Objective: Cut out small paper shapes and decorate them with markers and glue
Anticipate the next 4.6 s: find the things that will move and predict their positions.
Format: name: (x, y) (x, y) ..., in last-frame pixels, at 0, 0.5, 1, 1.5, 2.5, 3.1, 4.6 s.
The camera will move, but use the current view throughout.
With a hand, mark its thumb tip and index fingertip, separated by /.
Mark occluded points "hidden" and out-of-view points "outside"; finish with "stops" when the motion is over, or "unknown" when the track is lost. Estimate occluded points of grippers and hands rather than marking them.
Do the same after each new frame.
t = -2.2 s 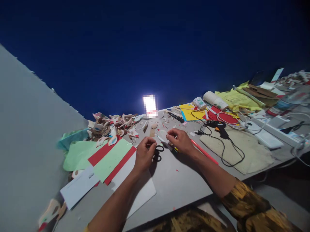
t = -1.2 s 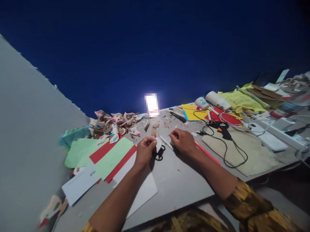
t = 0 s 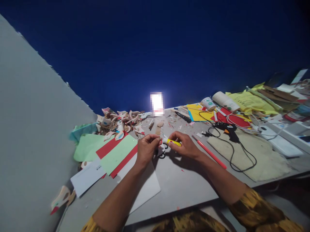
white bird-shaped cutout: (162, 148) (162, 148) (162, 148) (162, 148) (162, 148) (162, 148) (172, 142)
small red paper triangle: (161, 140) hidden hidden hidden hidden hidden (166, 134)
left hand: (162, 138)/(160, 138) (162, 140)/(162, 140) (164, 143)/(164, 138) (164, 143)/(164, 138) (164, 142)/(162, 143) (158, 136)/(156, 136) (163, 147)/(168, 136)
right hand: (169, 143)/(170, 144) (169, 142)/(171, 143) (169, 140)/(171, 141) (171, 138)/(172, 143) (169, 141)/(169, 145) (167, 144)/(170, 144) (169, 137)/(171, 141)

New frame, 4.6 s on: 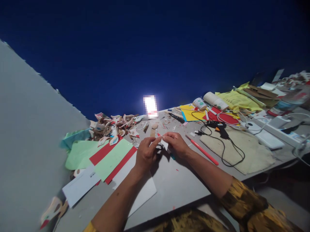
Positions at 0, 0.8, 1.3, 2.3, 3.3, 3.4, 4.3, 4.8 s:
white bird-shaped cutout: (164, 143) (161, 143) (157, 147) (157, 145) (159, 140) (158, 140) (156, 143) (157, 141)
left hand: (158, 149)/(161, 138) (156, 139)/(157, 142) (157, 143)/(155, 147) (156, 142)/(156, 147) (158, 142)/(158, 146) (159, 143)/(158, 146) (159, 143)/(157, 141) (157, 142)/(158, 142)
right hand: (162, 138)/(165, 142) (162, 140)/(164, 145) (156, 148)/(159, 149) (157, 147)/(160, 145) (159, 143)/(163, 140) (158, 144)/(163, 141) (156, 147)/(160, 145) (159, 143)/(160, 141)

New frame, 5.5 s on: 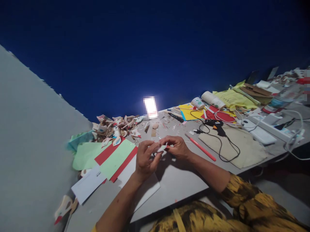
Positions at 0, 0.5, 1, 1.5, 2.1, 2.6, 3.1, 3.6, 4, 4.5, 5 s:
white bird-shaped cutout: (161, 149) (156, 151) (159, 151) (161, 153) (162, 154) (162, 154) (157, 146) (146, 140) (146, 141) (144, 140) (149, 142)
white marker with teal cap: (169, 149) (169, 149) (169, 149) (169, 149) (169, 149) (169, 149) (169, 149) (169, 149) (162, 144) (167, 128) (166, 135)
left hand: (159, 150)/(160, 144) (159, 149)/(161, 149) (159, 150)/(160, 150) (159, 153)/(161, 153) (160, 154)/(161, 150) (159, 155)/(161, 151) (159, 149)/(157, 143) (148, 140)/(145, 139) (148, 140)/(145, 139) (146, 141)/(142, 141) (150, 144)/(148, 141)
right hand: (161, 148)/(160, 147) (161, 150)/(160, 149) (160, 150)/(159, 150) (160, 152)/(159, 152) (161, 152)/(159, 151) (162, 153)/(159, 152) (160, 147)/(160, 147) (174, 132)/(174, 134) (168, 151)/(166, 153) (167, 132)/(168, 128) (161, 136)/(163, 138)

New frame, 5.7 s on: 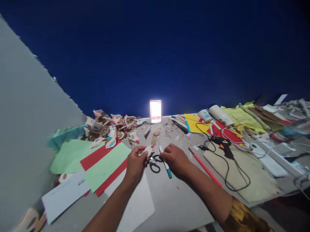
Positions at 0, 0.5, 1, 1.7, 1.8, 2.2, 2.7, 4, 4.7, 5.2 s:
white bird-shaped cutout: (148, 151) (147, 151) (151, 152) (157, 153) stops
small red paper triangle: (153, 146) (152, 147) (156, 149) (161, 152) (162, 152) (162, 152) (162, 151) hidden hidden hidden
white marker with teal cap: (165, 162) (173, 164) (173, 164) (173, 164) (173, 164) (173, 164) (173, 164) hidden hidden hidden
black marker: (180, 126) (177, 124) (184, 138) (179, 137) (179, 138) (177, 145) (181, 155) (172, 146) stops
right hand: (163, 157)/(159, 158) (180, 126)/(181, 125) (185, 139)/(177, 131) (173, 136)/(173, 136) (171, 140)/(172, 139) (169, 145)/(169, 148) (174, 154)/(174, 153) (164, 147)/(164, 150) stops

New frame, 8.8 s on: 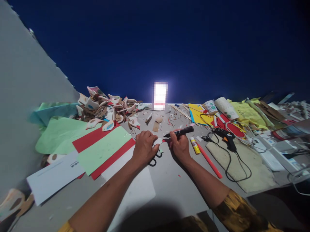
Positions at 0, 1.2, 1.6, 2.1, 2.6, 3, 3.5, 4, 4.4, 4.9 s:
right hand: (170, 131)/(170, 135) (171, 133)/(171, 136) (168, 135)/(167, 136) stops

